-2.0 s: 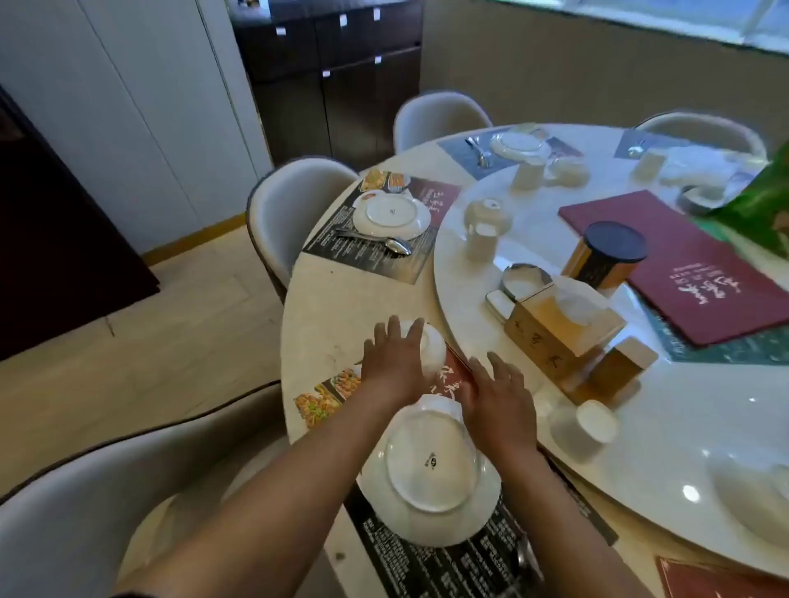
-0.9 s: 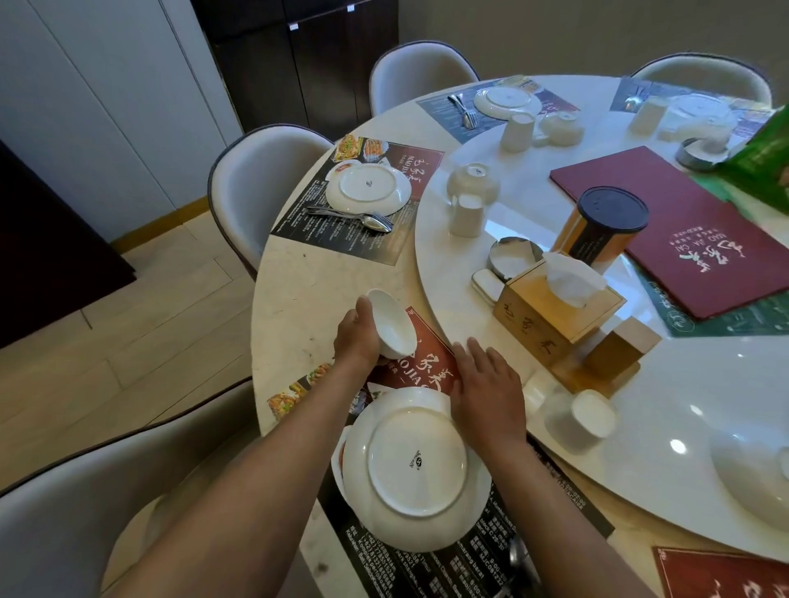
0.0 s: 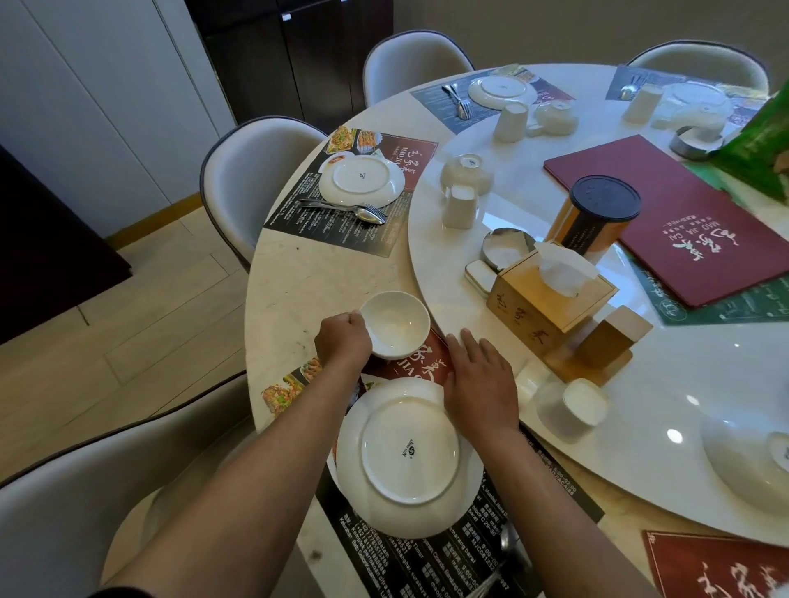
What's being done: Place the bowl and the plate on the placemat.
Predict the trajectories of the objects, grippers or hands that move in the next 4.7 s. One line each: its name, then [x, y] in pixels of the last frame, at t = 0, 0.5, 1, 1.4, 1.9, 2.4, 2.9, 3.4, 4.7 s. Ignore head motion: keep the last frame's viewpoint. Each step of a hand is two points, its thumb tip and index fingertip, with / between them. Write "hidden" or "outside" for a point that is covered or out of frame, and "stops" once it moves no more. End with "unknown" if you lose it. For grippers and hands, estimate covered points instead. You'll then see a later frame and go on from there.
white plate with red logo: [408, 457] [408, 454] [407, 455] [397, 475] [388, 450] [386, 462] [386, 466] [362, 464] [360, 467]
left hand: [350, 313]/[362, 337] [361, 402]/[356, 374] [371, 516]/[376, 434] [343, 512]/[355, 458] [344, 406]/[337, 394] [364, 414]/[349, 392] [326, 476]/[310, 459] [288, 472]/[305, 435] [485, 593]/[467, 576]
right hand: [450, 368]/[454, 334] [448, 428]/[459, 407] [440, 457]/[477, 459] [435, 469]/[471, 433] [464, 430]/[447, 480] [451, 488]/[445, 515] [452, 466]/[467, 428] [422, 511]/[441, 461] [538, 590]/[548, 560]

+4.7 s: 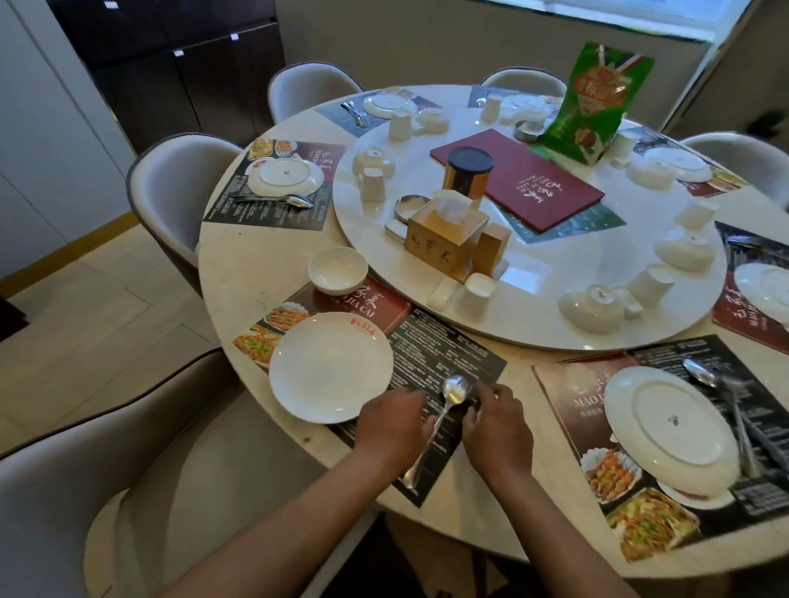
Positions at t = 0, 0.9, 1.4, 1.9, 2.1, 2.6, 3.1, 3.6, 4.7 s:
metal fork: hidden [392, 379] [310, 369] [306, 365] [299, 376] stops
metal spoon: [438, 423] [438, 423] [438, 423] [438, 423] [438, 423] [452, 408] [394, 382] [331, 389] hidden
left hand: [436, 409]/[423, 408] [384, 383]/[388, 379] [296, 383]/[299, 372] [296, 380]/[293, 367] [331, 388]/[323, 380] [443, 422]/[433, 423] [378, 390]/[378, 386] [315, 397]/[323, 398] [397, 339]/[384, 318]
right hand: [471, 406]/[474, 389] [435, 398]/[436, 382] [376, 399]/[374, 403] [375, 396]/[375, 398] [418, 387]/[415, 391] [479, 437]/[483, 411] [435, 406]/[437, 391] [383, 389]/[392, 374] [441, 297]/[440, 290]

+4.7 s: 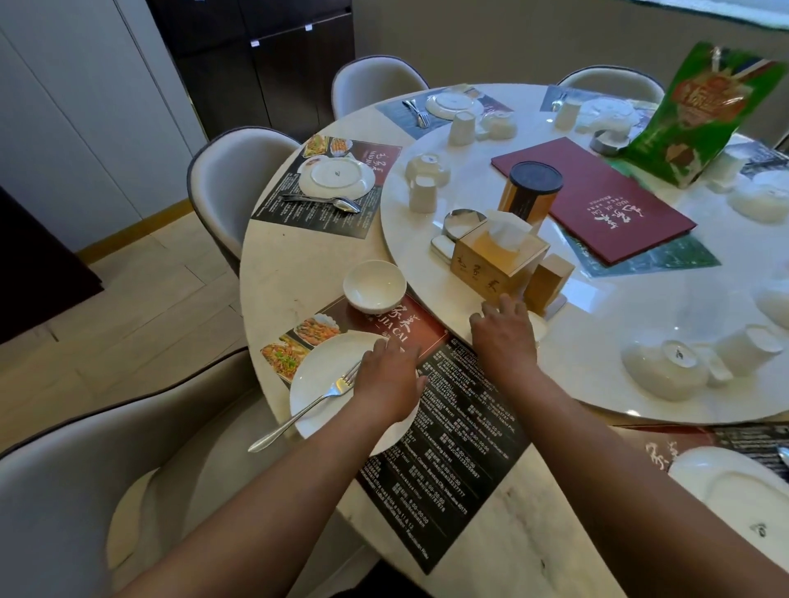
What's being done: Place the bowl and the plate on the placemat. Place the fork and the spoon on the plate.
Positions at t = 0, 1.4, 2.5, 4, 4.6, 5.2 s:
small white cup: [536, 327] [536, 327] [531, 395] [498, 395] stops
left hand: [427, 373]/[416, 347] [423, 378]/[418, 352] [455, 427]/[457, 390] [464, 446]/[465, 396] [625, 517]/[622, 451] [673, 439]/[698, 383]
right hand: [482, 332]/[482, 323] [441, 376]/[453, 368] [511, 398]/[545, 373] [506, 413]/[549, 373] [681, 529]/[706, 488] [731, 452]/[732, 425]

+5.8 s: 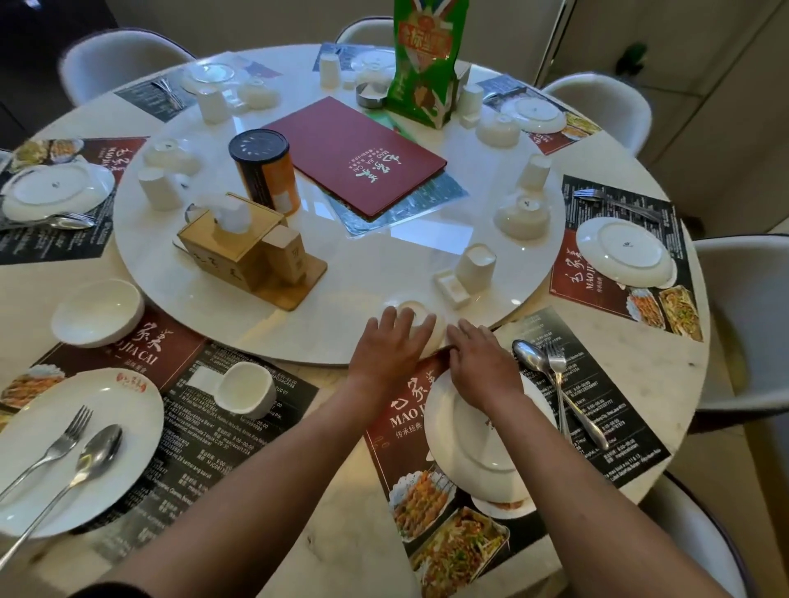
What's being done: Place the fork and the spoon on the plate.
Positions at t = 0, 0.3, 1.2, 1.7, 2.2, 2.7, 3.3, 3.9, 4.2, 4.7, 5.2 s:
small white bowl: [417, 323] [408, 340] [379, 393] [386, 394] stops
white plate with red logo: [485, 434] [485, 434] [485, 434] [485, 434] [492, 431] [492, 431] [512, 435] [556, 449] [525, 478] [505, 485] [504, 484]
left hand: [419, 345]/[419, 320] [406, 358]/[398, 330] [347, 405]/[343, 389] [360, 403]/[338, 381] [497, 499]/[479, 440] [498, 503]/[482, 426] [497, 503]/[494, 439] [519, 452]/[495, 441] [479, 453]/[466, 459] [443, 470]/[430, 461] [447, 515]/[435, 492]
right hand: [454, 348]/[449, 327] [441, 381]/[449, 348] [443, 434]/[454, 389] [444, 434]/[454, 388] [523, 468]/[543, 457] [531, 452]/[544, 469] [552, 454]/[573, 460] [610, 381]/[599, 421] [564, 416]/[563, 432] [538, 420]/[542, 430] [555, 429]/[537, 415]

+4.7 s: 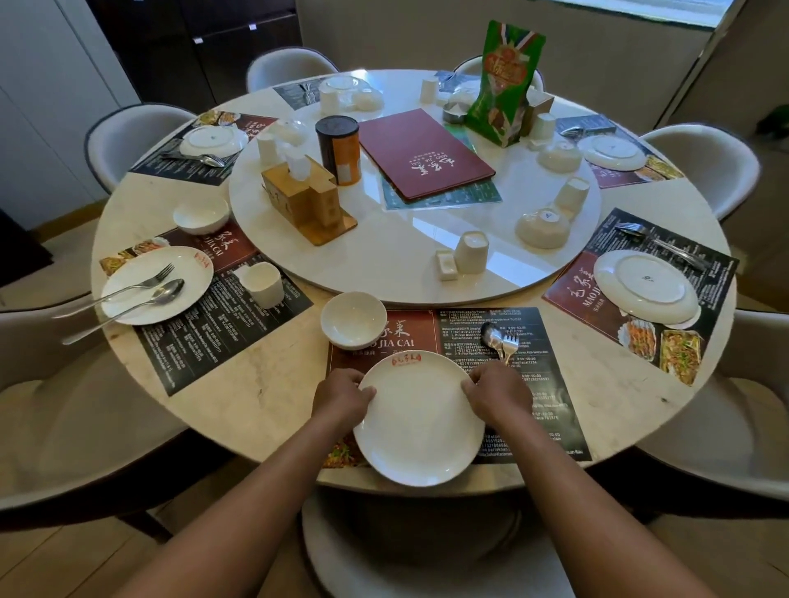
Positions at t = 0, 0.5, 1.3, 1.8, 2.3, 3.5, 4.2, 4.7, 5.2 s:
metal fork: [508, 349] [508, 349] [508, 349] [508, 349] [524, 352] [414, 426] [422, 434] stops
metal spoon: [494, 342] [494, 342] [494, 342] [494, 342] [494, 342] [494, 342] [494, 342] [506, 348] [503, 358]
left hand: [372, 384]/[368, 378] [362, 416]/[361, 399] [375, 393]/[359, 374] [509, 379]/[498, 383] [510, 380]/[510, 384] [408, 462]/[411, 462] [470, 420]/[452, 412] [522, 367]/[512, 372] [511, 371]/[508, 375]
right hand: [466, 377]/[469, 389] [478, 388]/[470, 375] [483, 377]/[484, 366] [540, 391]/[531, 372] [544, 386]/[534, 373] [481, 417]/[479, 390] [522, 380]/[518, 373] [542, 365]/[535, 352] [525, 358]/[521, 351]

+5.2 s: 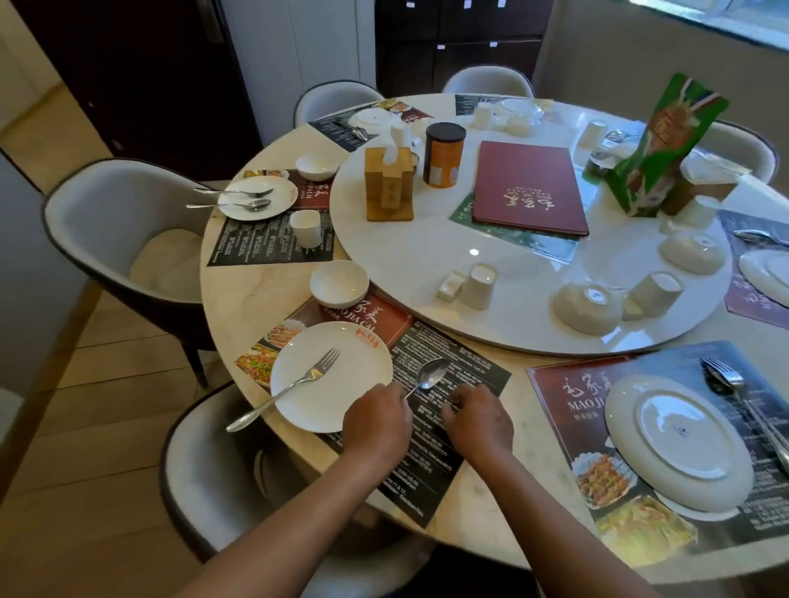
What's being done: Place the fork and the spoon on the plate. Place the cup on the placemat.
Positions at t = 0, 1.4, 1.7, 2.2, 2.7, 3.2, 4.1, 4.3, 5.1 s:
metal spoon: [419, 383] [314, 395] [326, 380] stops
small white ceramic chopstick rest: [451, 286] [451, 286] [451, 286] [451, 286] [455, 279] [426, 301] [432, 348] [432, 348] [426, 340]
left hand: [406, 392]/[404, 396] [298, 406]/[293, 391] [323, 391]/[319, 376] [419, 331]/[406, 326] [462, 285]/[444, 280] [417, 311]/[414, 297] [406, 341]/[430, 333] [406, 343]/[430, 333] [434, 379]/[424, 373]
right hand: [443, 399]/[450, 393] [369, 405]/[393, 382] [385, 393]/[405, 375] [459, 337]/[468, 327] [492, 324]/[493, 316] [489, 331]/[492, 319] [459, 383]/[468, 363] [459, 385]/[468, 364] [484, 296]/[475, 272]

